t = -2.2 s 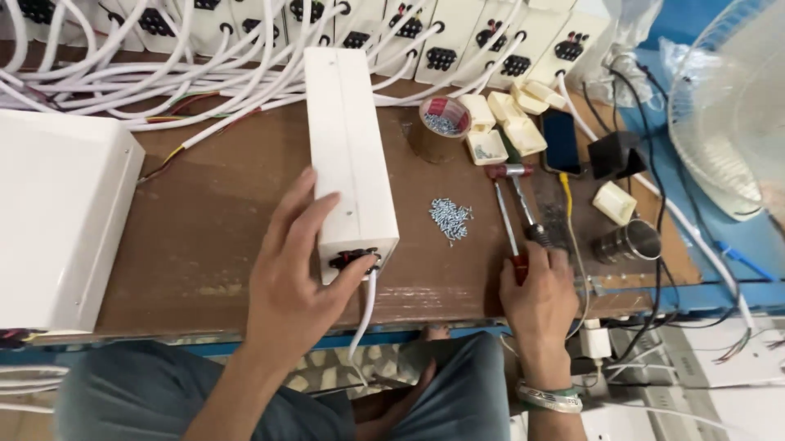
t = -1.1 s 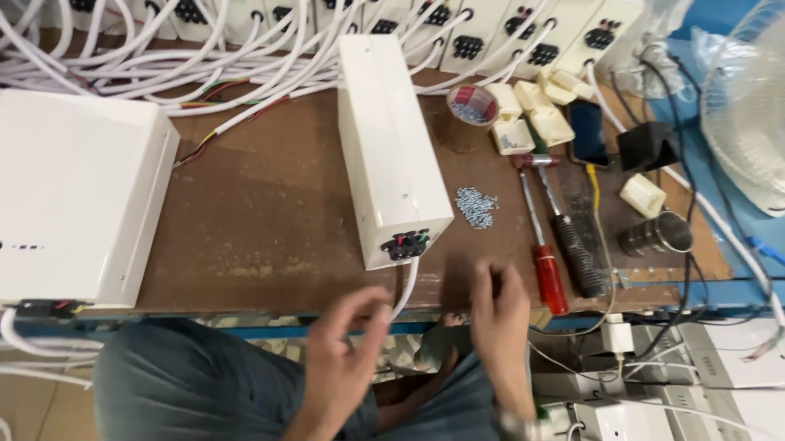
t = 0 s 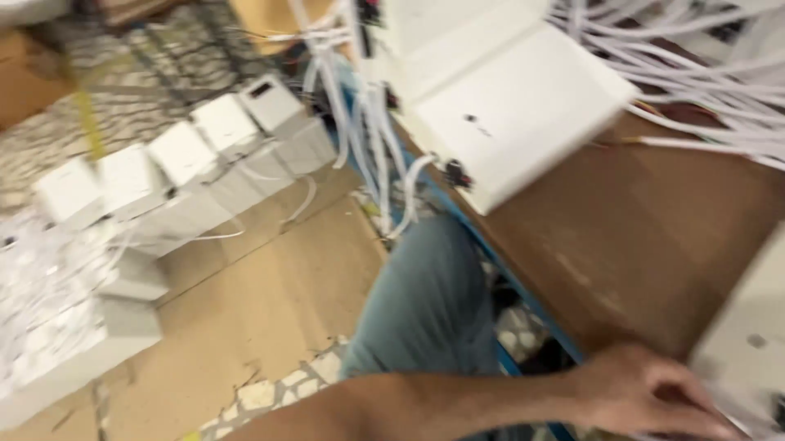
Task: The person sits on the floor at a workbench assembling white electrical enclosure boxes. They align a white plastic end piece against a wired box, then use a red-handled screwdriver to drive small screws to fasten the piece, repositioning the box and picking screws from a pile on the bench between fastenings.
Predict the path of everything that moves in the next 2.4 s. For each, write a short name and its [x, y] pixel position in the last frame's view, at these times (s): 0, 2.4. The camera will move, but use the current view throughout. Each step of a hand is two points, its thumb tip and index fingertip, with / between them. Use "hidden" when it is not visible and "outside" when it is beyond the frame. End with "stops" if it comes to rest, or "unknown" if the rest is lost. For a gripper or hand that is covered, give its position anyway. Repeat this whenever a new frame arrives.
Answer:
left hand: [697, 421]/[695, 418] [656, 425]/[659, 433]

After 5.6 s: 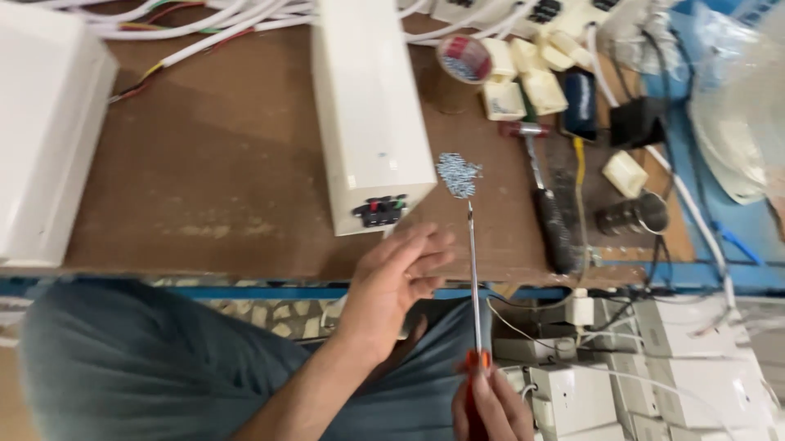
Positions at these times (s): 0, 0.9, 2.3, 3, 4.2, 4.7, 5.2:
red-handled screwdriver: [476, 331] [548, 237] [560, 250] [560, 250] [540, 258] [436, 322] [386, 354]
cream plastic end cover: hidden hidden [453, 288] [406, 284] [376, 303] [307, 249] [296, 251]
left hand: [417, 240]/[437, 231] [487, 266]/[482, 260] [412, 276]/[456, 276] [385, 291]/[401, 277] [345, 291]/[382, 290] [275, 246]/[292, 248] [276, 248]/[280, 234]
right hand: [486, 370]/[469, 358] [547, 252]/[581, 247] [461, 334]/[466, 311] [408, 337]/[421, 308] [535, 291]/[546, 277] unknown

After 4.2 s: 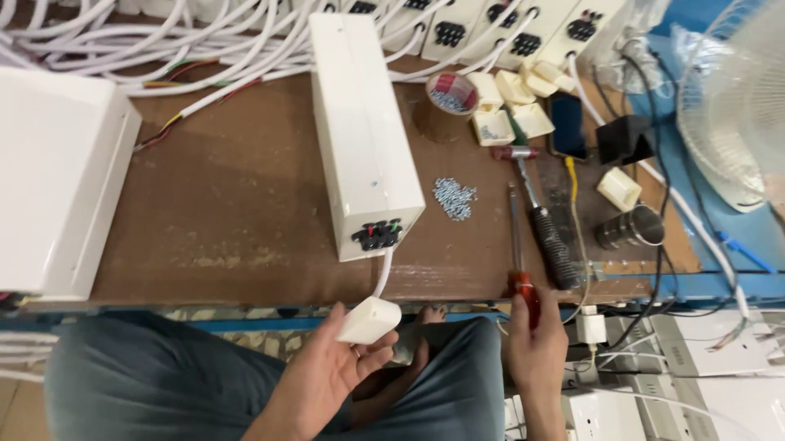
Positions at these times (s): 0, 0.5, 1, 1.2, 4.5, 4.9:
red-handled screwdriver: [519, 267] [433, 340] [388, 377] [389, 385] [414, 314] [420, 319]
cream plastic end cover: [369, 321] [299, 273] [290, 276] [292, 277] [371, 217] [371, 217]
left hand: [339, 311]/[374, 308] [270, 271]/[286, 273] [271, 274]/[275, 261] [271, 275]/[275, 258] [418, 323]/[439, 335] [443, 381]/[463, 366]

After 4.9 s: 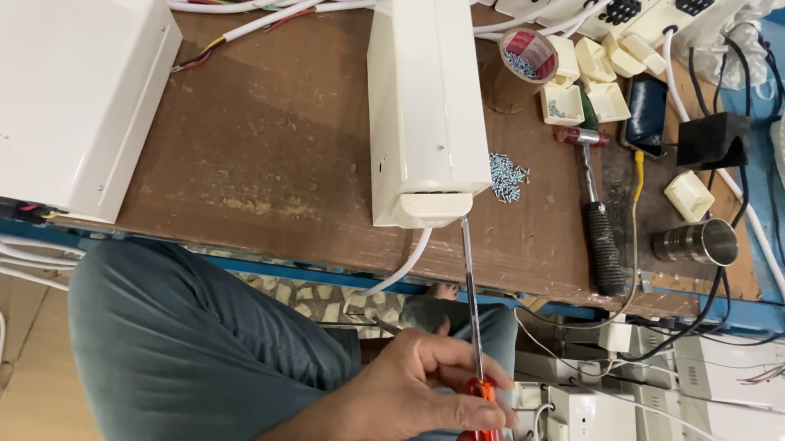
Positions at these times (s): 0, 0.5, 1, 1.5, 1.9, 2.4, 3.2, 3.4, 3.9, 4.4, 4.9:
red-handled screwdriver: [476, 341] [468, 336] [477, 302] [476, 265] [479, 261] [488, 268] [479, 267] [479, 248] [483, 265] stops
left hand: [484, 407]/[505, 391] [474, 387]/[507, 387] [491, 321]/[516, 317] [485, 266]/[508, 267] [493, 258]/[505, 266] [481, 261]/[506, 263] [475, 268]/[501, 262] [472, 263]/[505, 255] [472, 267]/[503, 262] [473, 263]/[506, 261] [481, 275]/[507, 263]

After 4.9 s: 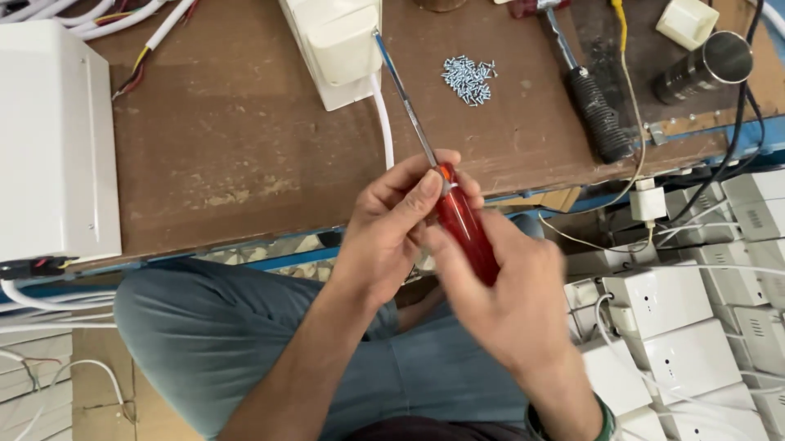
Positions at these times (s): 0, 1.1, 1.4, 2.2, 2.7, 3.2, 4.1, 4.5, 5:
narrow white enclosure box with cable: [331, 29] [331, 29] [336, 16] [348, 6] outside outside outside outside outside
red-handled screwdriver: [435, 165] [437, 168] [447, 160] [459, 156] [469, 153] [471, 145] [494, 132] [510, 117] [507, 120]
cream plastic end cover: [345, 47] [345, 47] [345, 47] [359, 40] [368, 34] [364, 22] [378, 17] [376, 23] [383, 15]
left hand: [432, 178]/[459, 158] [440, 181]/[452, 165] [350, 53]/outside [367, 62]/outside [376, 62]/outside [373, 46]/outside [393, 32]/outside [398, 32]/outside [402, 36]/outside
right hand: [451, 224]/[448, 240] [444, 233]/[458, 202] [482, 210]/[449, 208] [472, 187]/[477, 165] [486, 189]/[483, 174] [495, 170]/[485, 173] [507, 172]/[520, 138] [524, 147]/[536, 109] [513, 144]/[534, 125]

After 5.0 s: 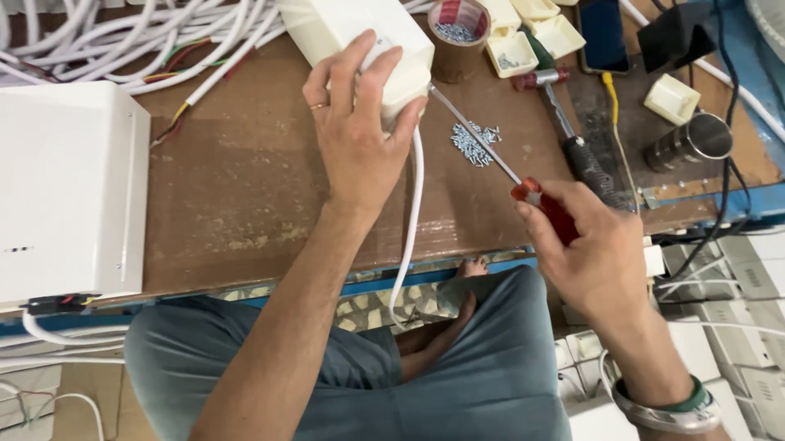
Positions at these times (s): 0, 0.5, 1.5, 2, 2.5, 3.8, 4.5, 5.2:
narrow white enclosure box with cable: [356, 31] [350, 15] [342, 13] [350, 17] [346, 25] [349, 12] [362, 28] [362, 27]
red-handled screwdriver: [515, 180] [515, 173] [504, 178] [508, 181] [499, 183] [503, 180] [586, 218] [566, 218]
cream plastic end cover: [406, 88] [397, 78] [388, 82] [395, 79] [389, 81] [395, 83] stops
left hand: [420, 104]/[395, 55] [414, 102]/[384, 45] [399, 99]/[369, 56] [395, 97]/[369, 60] [389, 96]/[363, 58] [398, 108]/[369, 60] stops
right hand: [521, 202]/[540, 185] [529, 194]/[538, 190] [511, 206]/[511, 199] [515, 215]/[522, 194] [515, 218]/[515, 190] [515, 208]/[521, 191] [588, 234]/[601, 226] [570, 234]/[582, 224]

